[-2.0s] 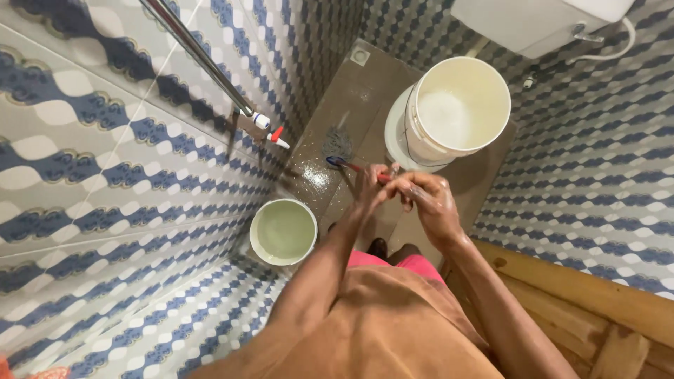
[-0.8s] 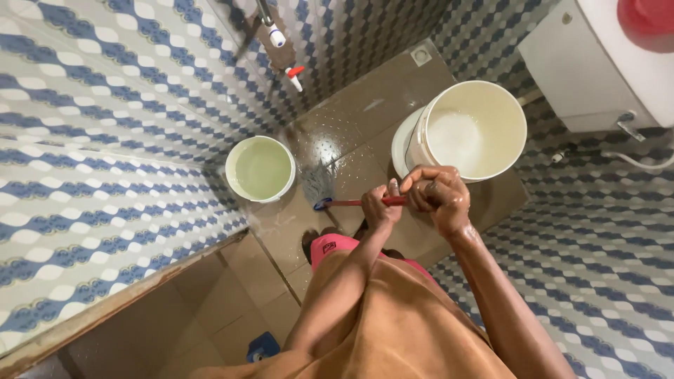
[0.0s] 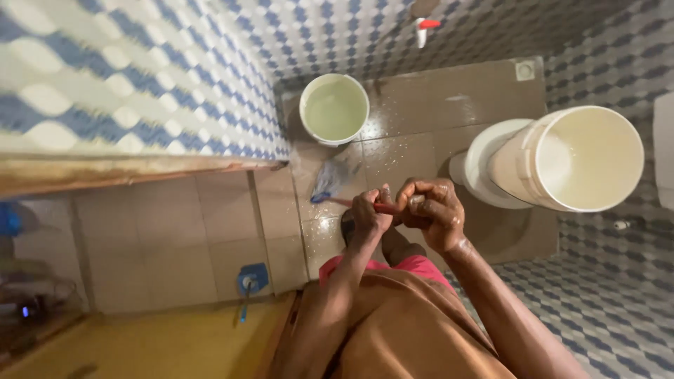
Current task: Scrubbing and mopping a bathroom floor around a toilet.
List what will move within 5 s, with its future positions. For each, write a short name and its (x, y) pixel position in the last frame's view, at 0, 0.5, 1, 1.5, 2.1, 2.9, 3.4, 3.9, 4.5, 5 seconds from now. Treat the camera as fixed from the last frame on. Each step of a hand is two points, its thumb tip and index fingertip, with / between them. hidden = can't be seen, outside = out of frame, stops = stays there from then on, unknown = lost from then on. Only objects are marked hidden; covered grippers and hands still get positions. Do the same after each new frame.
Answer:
red-handled string mop: (343, 202) (300, 233) (285, 188) (313, 238) (361, 190) (316, 202) (311, 230) (280, 89) (278, 93) (292, 158)
left hand: (386, 186)/(379, 196) (334, 187)/(342, 205) (329, 170)/(331, 189) (356, 191)/(361, 207) (411, 184)/(403, 197) (361, 193)/(355, 200) (354, 188)/(356, 203) (323, 80)/(324, 99) (320, 92)/(319, 108) (330, 128)/(334, 143)
right hand: (417, 204)/(403, 208) (347, 193)/(339, 204) (337, 233)/(327, 233) (368, 187)/(356, 193) (431, 247)/(412, 243) (388, 251)/(377, 252) (366, 188)/(354, 195) (351, 118)/(341, 133) (328, 126)/(313, 138) (346, 123)/(334, 162)

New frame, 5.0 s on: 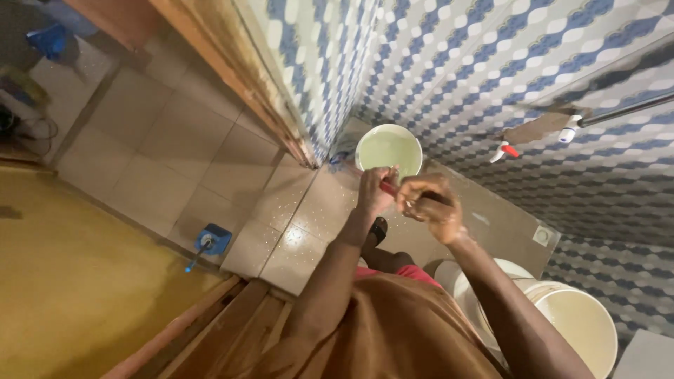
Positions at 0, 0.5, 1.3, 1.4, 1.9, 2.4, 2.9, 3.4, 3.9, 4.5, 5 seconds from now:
red-handled string mop: (360, 173) (318, 252) (306, 305) (309, 307) (360, 322) (340, 244) (359, 259) (417, 298) (432, 313) (471, 229) (490, 184)
left hand: (397, 171)/(391, 184) (370, 221)/(367, 232) (342, 266)/(344, 274) (346, 268)/(348, 277) (376, 263)/(379, 273) (376, 227)/(375, 244) (408, 244)/(401, 259) (451, 279)/(445, 292) (471, 291)/(462, 304) (494, 239)/(478, 244) (507, 215)/(485, 221)
right hand: (439, 180)/(403, 201) (421, 239)/(404, 241) (389, 288)/(380, 295) (394, 291)/(380, 298) (395, 263)/(387, 271) (402, 293)/(392, 306) (462, 298)/(443, 290) (527, 354)/(516, 350) (554, 325)/(532, 318) (546, 306)/(520, 298) (552, 248)/(531, 243)

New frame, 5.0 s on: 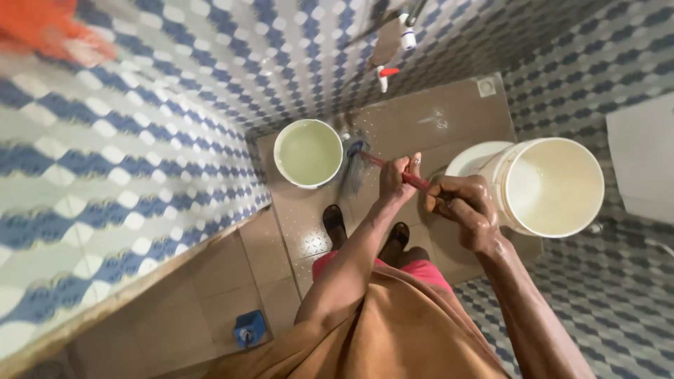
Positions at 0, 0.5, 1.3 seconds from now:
red-handled string mop: (376, 160) (424, 152) (471, 175)
left hand: (419, 155)/(407, 174) (464, 174)/(442, 186) (471, 222)/(450, 221)
right hand: (450, 207)/(434, 209) (518, 191)/(497, 187) (491, 236)/(475, 227)

